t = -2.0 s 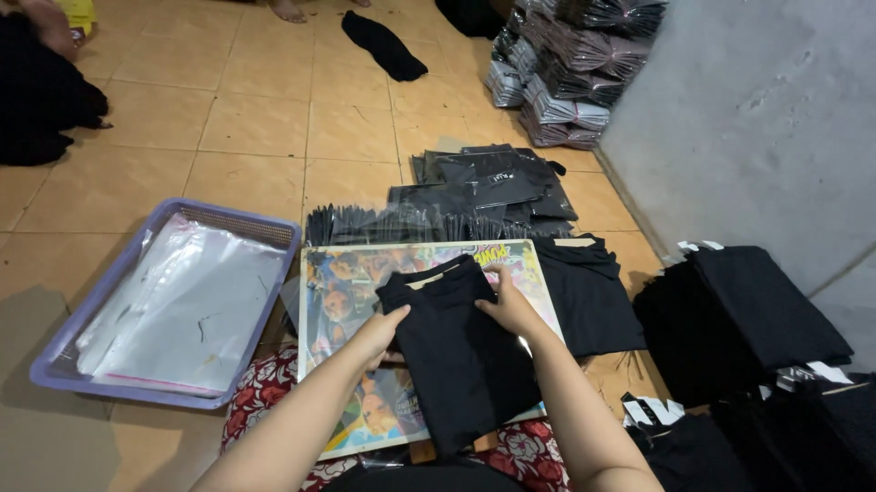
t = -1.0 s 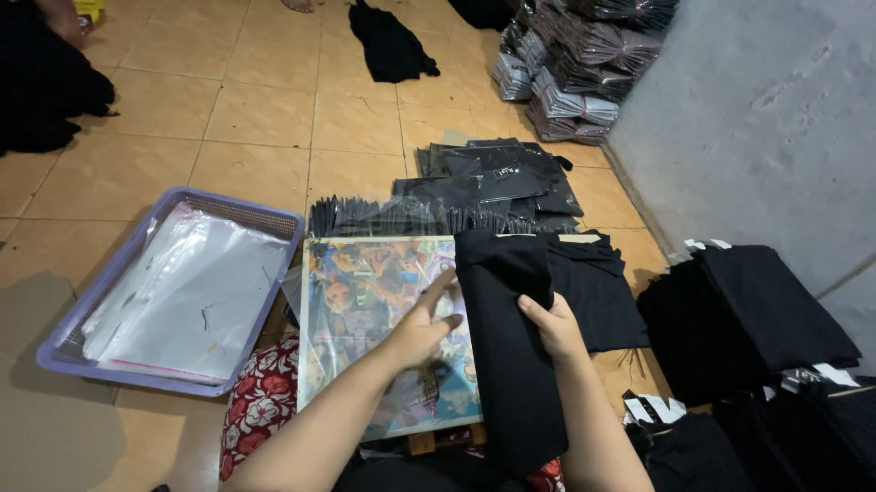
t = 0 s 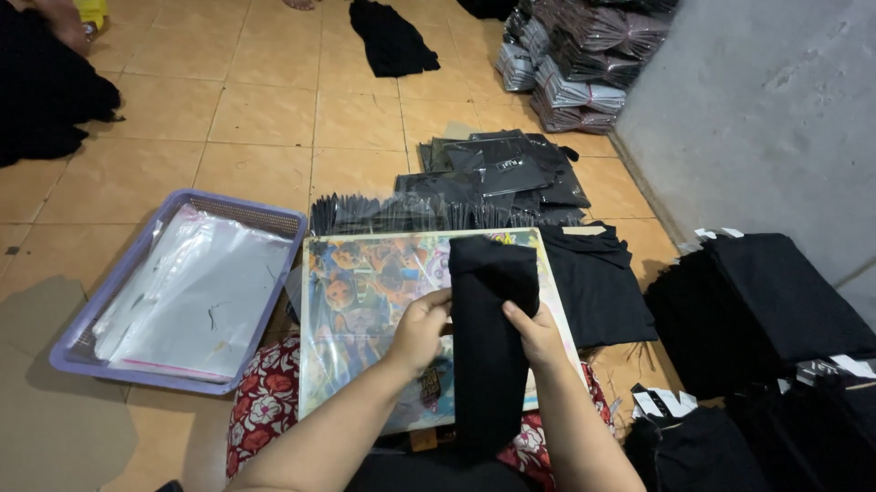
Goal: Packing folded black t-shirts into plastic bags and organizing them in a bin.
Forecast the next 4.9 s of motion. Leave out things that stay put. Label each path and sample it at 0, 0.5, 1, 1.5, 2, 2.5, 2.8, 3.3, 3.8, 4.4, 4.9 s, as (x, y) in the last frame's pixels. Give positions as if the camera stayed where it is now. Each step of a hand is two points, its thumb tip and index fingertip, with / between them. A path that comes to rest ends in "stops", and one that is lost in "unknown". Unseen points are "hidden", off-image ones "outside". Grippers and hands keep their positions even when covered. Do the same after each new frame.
folded black t-shirt: (491, 339) (591, 325) (578, 327) (566, 336) (557, 342) (538, 363) (497, 379) (469, 380) (450, 330) (446, 314) (443, 319)
clear plastic bag: (383, 291) (379, 287) (378, 286) (368, 294) (367, 293) (396, 307) (393, 302) (426, 305) (462, 258) (428, 268) (425, 270)
left hand: (453, 305)/(468, 287) (419, 334)/(414, 300) (426, 348)/(418, 340) (379, 308)/(376, 295) (387, 300)/(377, 301) (432, 320)/(430, 318) (419, 298)/(423, 288) (483, 315)/(471, 323) (431, 282)/(410, 264) (398, 289)/(380, 285) (380, 282)/(375, 279)
right hand: (509, 300)/(501, 300) (557, 289)/(554, 288) (570, 296)/(560, 292) (575, 298)/(564, 291) (569, 300)/(558, 289) (541, 308)/(533, 297) (483, 333)/(478, 332) (456, 331)/(452, 327) (463, 275)/(466, 271) (427, 269)/(439, 245) (417, 311)/(418, 290)

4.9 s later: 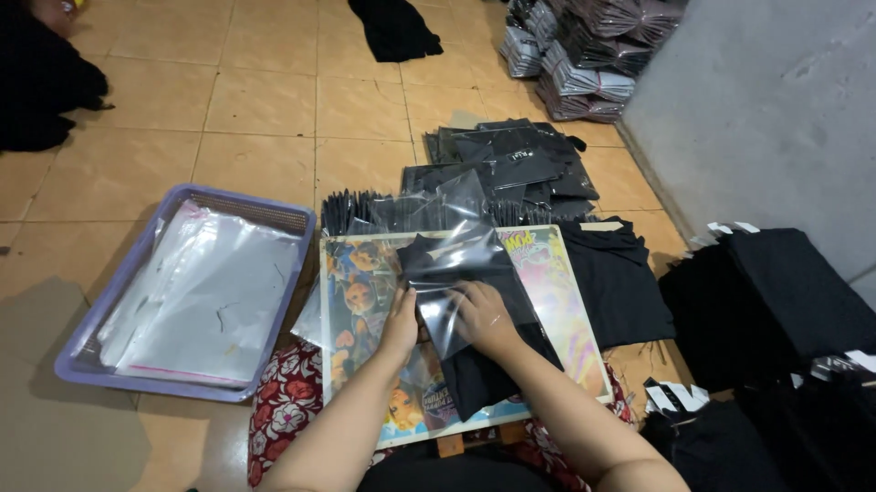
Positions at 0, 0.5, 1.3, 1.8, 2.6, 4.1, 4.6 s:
clear plastic bag: (458, 273) (459, 271) (456, 272) (452, 276) (449, 276) (455, 289) (460, 292)
left hand: (412, 287)/(402, 282) (412, 293)/(406, 286) (405, 289)/(395, 285) (409, 291)/(392, 284) (405, 288)/(393, 284) (400, 336)/(389, 325) (408, 369)/(389, 317)
right hand: (446, 313)/(447, 292) (439, 258)/(432, 257) (403, 291)/(389, 265) (440, 309)/(456, 265) (411, 307)/(400, 272) (521, 338)/(520, 326) (526, 352)/(516, 344)

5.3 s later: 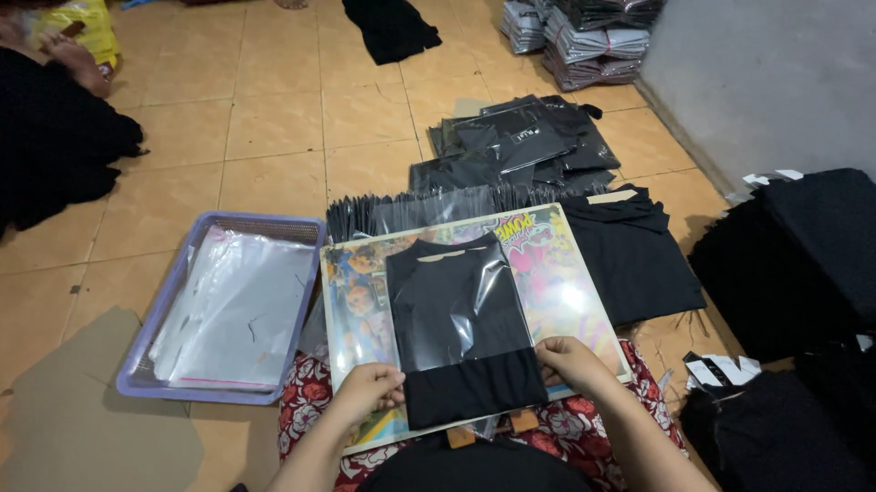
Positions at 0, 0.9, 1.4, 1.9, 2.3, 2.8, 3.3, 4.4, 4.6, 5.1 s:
folded black t-shirt: (461, 332) (436, 235) (457, 262) (444, 273) (445, 273) (448, 276) (449, 284) (467, 313) stops
clear plastic bag: (454, 287) (440, 228) (457, 255) (448, 283) (451, 287) (453, 290) (454, 293) (470, 320) stops
left hand: (402, 375)/(405, 387) (366, 212)/(372, 213) (356, 177)/(368, 175) (421, 379)/(424, 397) (462, 368)/(460, 356) (466, 349)/(464, 350) (496, 356)/(490, 354) (442, 302)/(414, 255) (444, 302)/(413, 258) (376, 273)/(356, 245)
right hand: (533, 350)/(533, 362) (565, 180)/(561, 188) (570, 140)/(568, 156) (543, 330)/(540, 340) (556, 337)/(554, 337) (529, 355)/(522, 351) (447, 313)/(435, 284) (460, 308)/(465, 264) (482, 326)/(483, 279) (450, 344)/(432, 309)

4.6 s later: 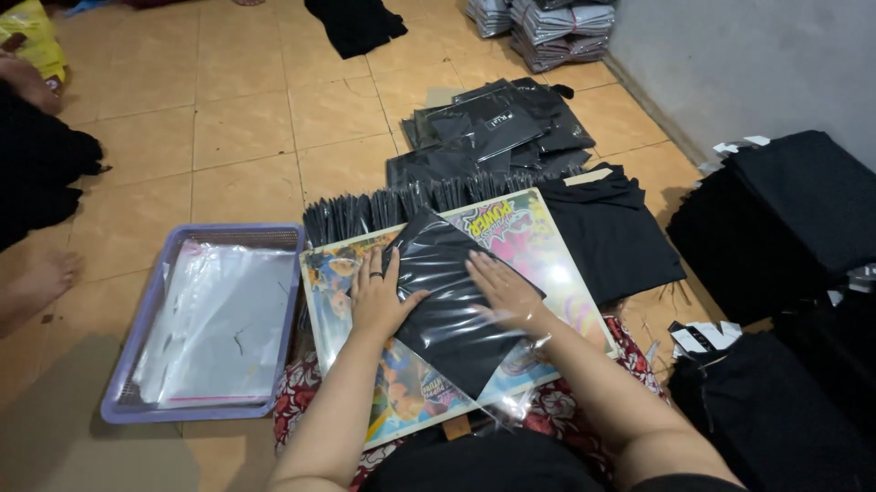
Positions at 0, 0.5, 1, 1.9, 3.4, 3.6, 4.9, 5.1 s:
folded black t-shirt: (452, 301) (454, 296) (458, 295) (451, 298) (427, 259) stops
clear plastic bag: (456, 307) (459, 306) (460, 301) (454, 305) (429, 273) stops
left hand: (430, 291)/(395, 249) (358, 268)/(335, 241) (415, 292)/(416, 262) (457, 310)/(432, 268) (467, 324)/(459, 274) (466, 324)/(458, 275) (399, 359)/(409, 346) (398, 359)/(407, 341)
right hand: (470, 311)/(467, 264) (440, 332)/(418, 299) (392, 324)/(389, 301) (635, 325)/(637, 307) (490, 378)/(488, 368) (628, 334)/(619, 332) (523, 307)/(516, 300) (521, 310)/(515, 302)

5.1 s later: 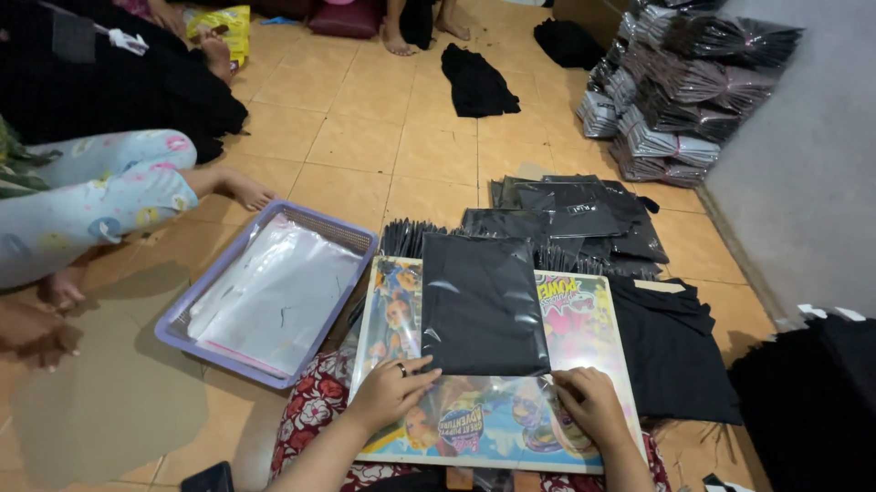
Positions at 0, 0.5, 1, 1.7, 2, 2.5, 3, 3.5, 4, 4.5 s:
folded black t-shirt: (482, 306) (481, 308) (496, 316) (508, 398) (505, 401) (497, 408) (517, 414) (507, 291) (473, 301) (471, 301)
clear plastic bag: (482, 314) (480, 316) (500, 310) (512, 393) (511, 396) (505, 401) (522, 407) (512, 282) (473, 305) (470, 305)
left hand: (425, 385)/(440, 371) (419, 381)/(427, 373) (413, 276)/(418, 270) (443, 318)/(451, 311) (442, 332)/(456, 328) (432, 342)/(442, 319) (439, 345)/(445, 340) (445, 235)/(458, 225) (416, 378)/(429, 371) (413, 366)/(423, 362)
right hand: (556, 387)/(552, 376) (559, 384)/(554, 381) (624, 285)/(623, 284) (647, 330)/(642, 329) (655, 339)/(647, 346) (649, 376)/(655, 354) (669, 384)/(666, 383) (645, 263)/(646, 266) (542, 380)/(538, 375) (543, 367)/(539, 366)

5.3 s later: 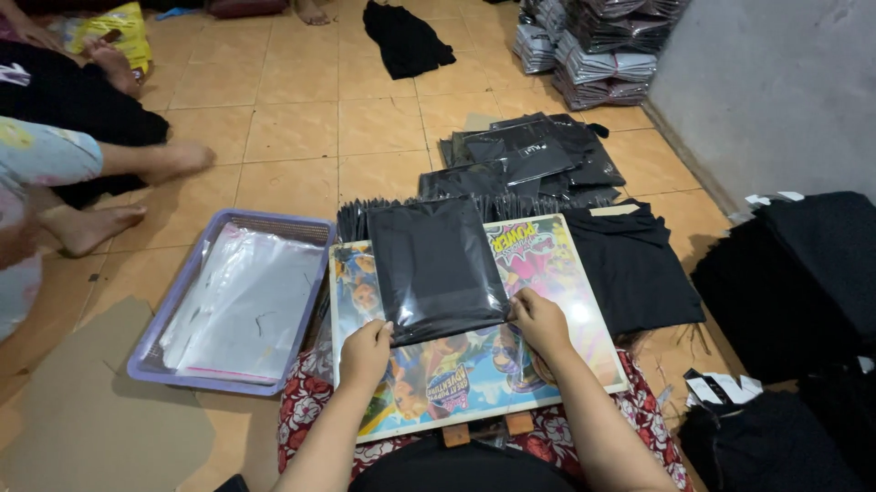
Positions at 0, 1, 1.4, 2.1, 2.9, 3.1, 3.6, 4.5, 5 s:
folded black t-shirt: (437, 271) (437, 269) (426, 271) (427, 276) (427, 296) (432, 295) (447, 318) (451, 321) (454, 321)
clear plastic bag: (437, 271) (437, 269) (426, 271) (427, 276) (427, 296) (432, 295) (447, 318) (451, 321) (454, 321)
left hand: (388, 325)/(392, 331) (389, 326)/(373, 298) (410, 296)/(407, 262) (440, 318)/(414, 279) (435, 278)/(418, 244) (435, 277)/(419, 244) (443, 285)/(421, 240) (444, 300)/(419, 246) (426, 275)/(400, 235)
right hand: (512, 301)/(512, 307) (510, 305)/(519, 287) (484, 298)/(477, 268) (451, 313)/(459, 276) (436, 271)/(459, 238) (438, 272)/(459, 240) (441, 291)/(451, 250) (435, 279)/(447, 246) (472, 276)/(478, 257)

